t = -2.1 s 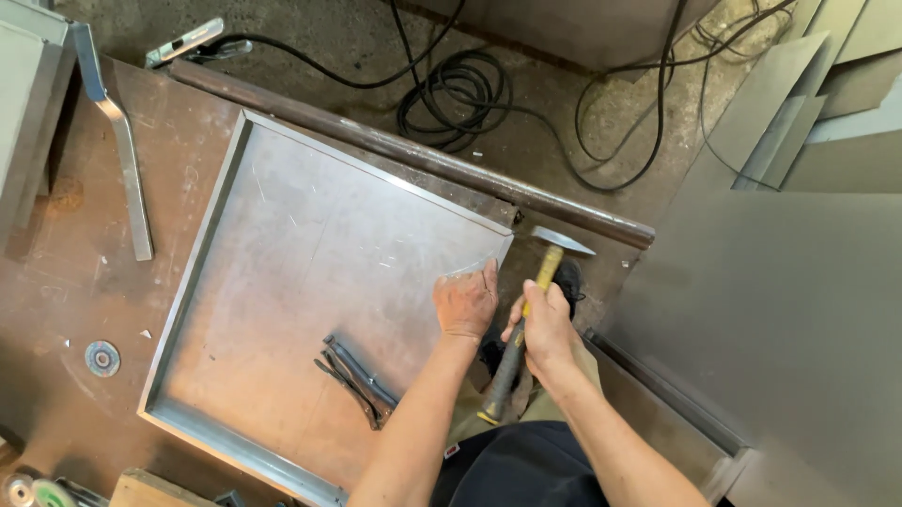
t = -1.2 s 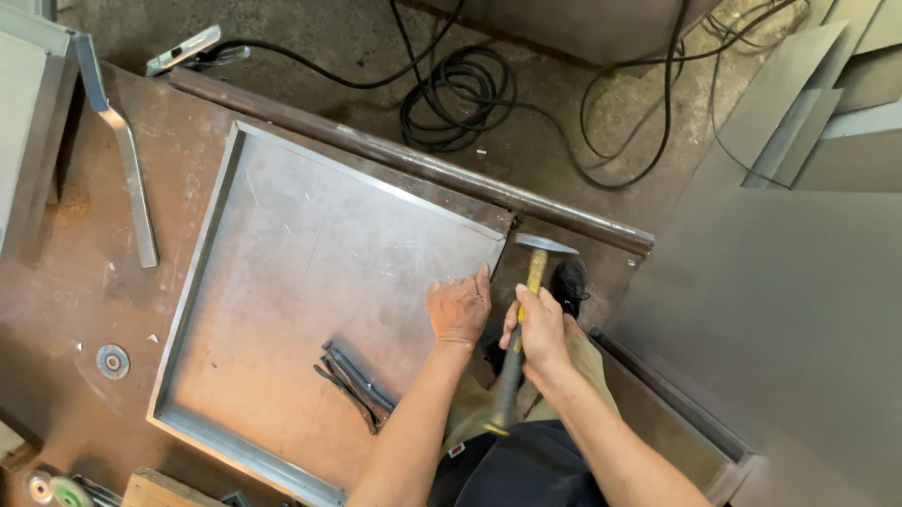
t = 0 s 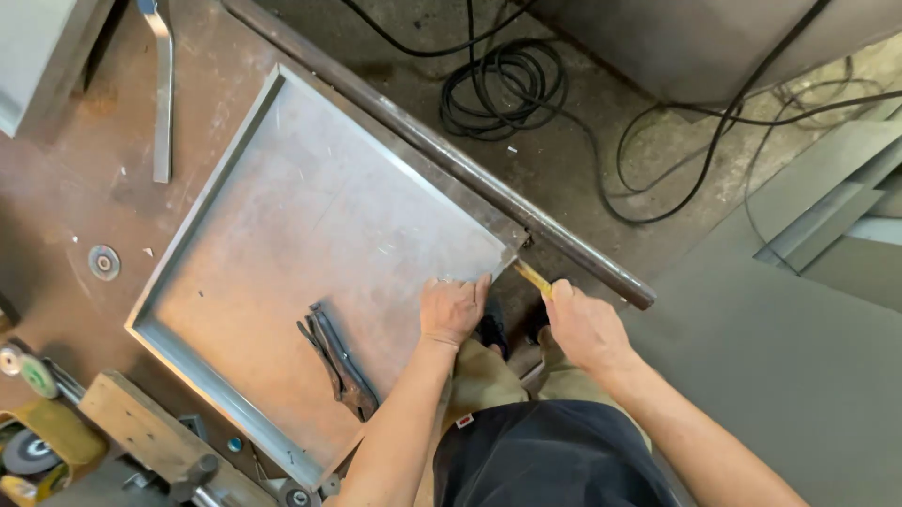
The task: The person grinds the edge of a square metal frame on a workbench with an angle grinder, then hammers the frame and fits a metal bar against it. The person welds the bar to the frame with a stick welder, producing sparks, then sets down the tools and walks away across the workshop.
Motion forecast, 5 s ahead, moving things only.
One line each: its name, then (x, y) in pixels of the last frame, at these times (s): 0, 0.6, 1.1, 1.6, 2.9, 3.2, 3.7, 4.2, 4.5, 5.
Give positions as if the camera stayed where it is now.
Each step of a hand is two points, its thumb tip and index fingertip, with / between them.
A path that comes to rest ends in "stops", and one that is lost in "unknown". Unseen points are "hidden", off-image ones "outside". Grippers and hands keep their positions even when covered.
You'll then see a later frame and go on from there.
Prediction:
square sheet-metal tray: (318, 268) (276, 298) (271, 302) (271, 294) (339, 244) (337, 244) (330, 296) (286, 338) (267, 384) (351, 334)
yellow-handled cross-peen hammer: (550, 292) (542, 295) (538, 294) (552, 301) (600, 283) (592, 298) (564, 369) (526, 397) (530, 315) (523, 284)
left hand: (487, 279)/(471, 301) (494, 276)/(482, 296) (493, 278)/(480, 299) (492, 276)/(480, 298) (489, 286)/(477, 308) (491, 286)/(478, 308) (491, 296)/(475, 320) (484, 309)/(467, 333) (462, 388)/(450, 391) (413, 438)/(435, 445)
right hand: (547, 301)/(562, 302) (542, 294)/(562, 303) (541, 293)/(559, 302) (550, 294)/(568, 306) (581, 262)/(590, 282) (566, 287)/(583, 306) (563, 333)/(552, 351) (528, 350)/(520, 378) (511, 311)/(531, 310) (506, 284)/(524, 272)

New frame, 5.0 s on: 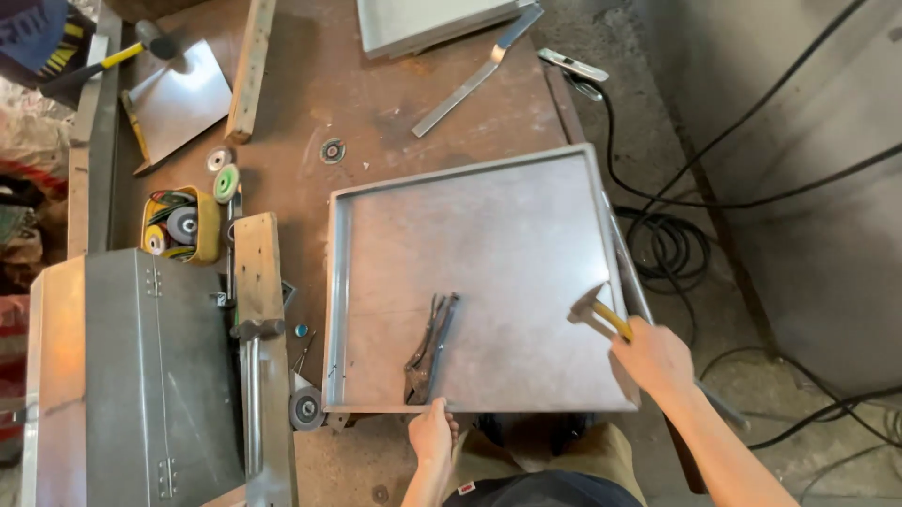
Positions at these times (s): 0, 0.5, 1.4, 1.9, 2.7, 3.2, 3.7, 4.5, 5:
square sheet-metal tray: (476, 284) (529, 277) (423, 263) (436, 244) (446, 229) stops
yellow-handled cross-peen hammer: (634, 342) (637, 401) (677, 391) (568, 355) (544, 335) stops
left hand: (440, 395)/(450, 414) (426, 350)/(419, 366) (548, 337)/(536, 339) (569, 297)/(565, 286) (581, 307)/(589, 277) (598, 296)/(601, 281) (610, 303)/(603, 281) (599, 301)/(602, 283) (598, 302)/(602, 284)
right hand: (615, 335)/(632, 338) (612, 401)/(636, 397) (656, 376)/(662, 392) (561, 370)/(562, 339) outside unknown

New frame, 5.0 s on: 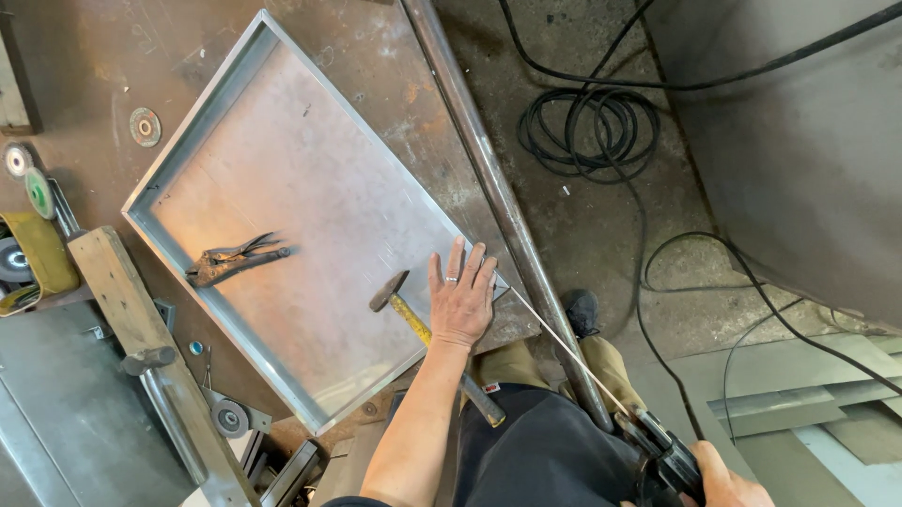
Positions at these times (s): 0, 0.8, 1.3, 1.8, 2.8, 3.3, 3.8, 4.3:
black welding electrode holder with rod: (672, 458) (669, 454) (669, 452) (669, 453) (727, 440) (736, 444) (730, 436) (676, 477)
right hand: (686, 494)/(689, 451) (674, 489)/(684, 447) (655, 489)/(685, 442) (657, 487)/(683, 445) (705, 439)/(714, 448) (715, 433)/(716, 439) (713, 430)/(709, 432) (672, 500)/(683, 469)

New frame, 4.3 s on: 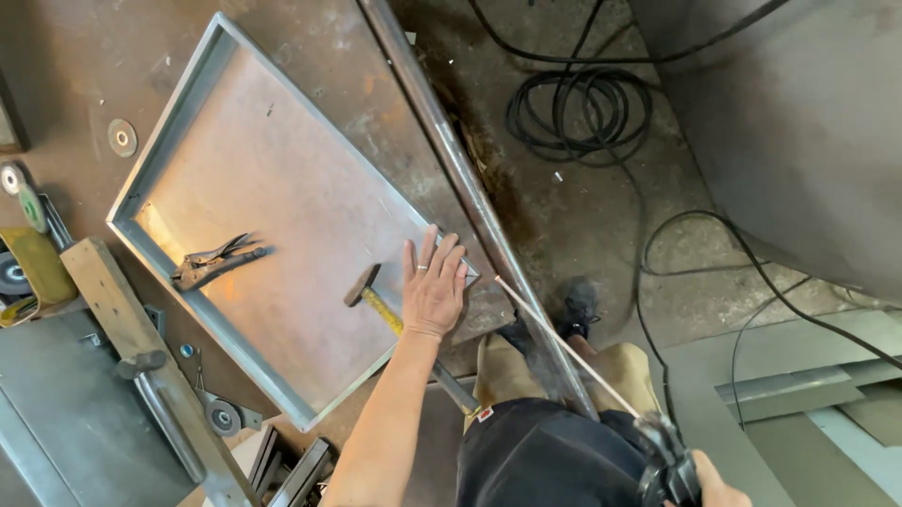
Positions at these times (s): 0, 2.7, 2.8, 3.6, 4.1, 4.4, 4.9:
yellow-handled cross-peen hammer: (402, 331) (402, 331) (402, 331) (513, 339) (526, 320) (532, 316) (553, 302)
left hand: (462, 265)/(461, 248) (467, 257)/(467, 239) (437, 264)/(428, 249) (434, 280)/(423, 264) (441, 278)/(427, 243) stops

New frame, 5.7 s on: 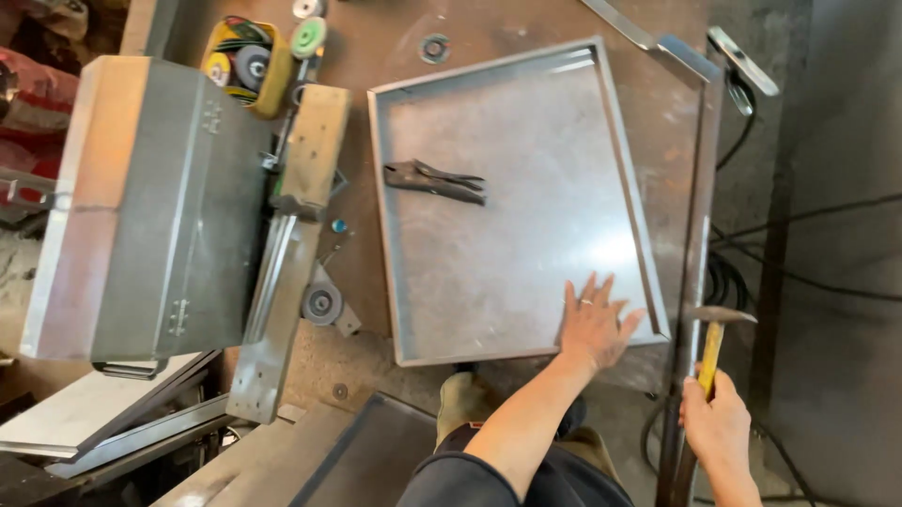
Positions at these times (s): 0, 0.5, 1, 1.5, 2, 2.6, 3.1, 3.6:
square sheet-metal tray: (510, 208) (562, 240) (562, 240) (545, 232) (425, 186) (709, 185) (585, 230) (565, 210)
yellow-handled cross-peen hammer: (706, 377) (321, 215) (260, 195) (257, 223) stops
locking pliers: (433, 182) (429, 203) (431, 177) (288, 176) stops
left hand: (641, 316)/(631, 303) (344, 214)/(338, 215) (304, 205)/(297, 207) (416, 294)/(402, 292) (344, 231)/(310, 211) (496, 295)/(480, 288) (444, 282)/(418, 285) (437, 309)/(423, 293)
right hand: (682, 378)/(686, 381) (458, 235)/(476, 202) (435, 206)/(463, 202) (443, 288)/(461, 286) (479, 315)/(469, 318) (847, 195)/(851, 208) (697, 297)/(693, 313) (582, 303)/(635, 275)

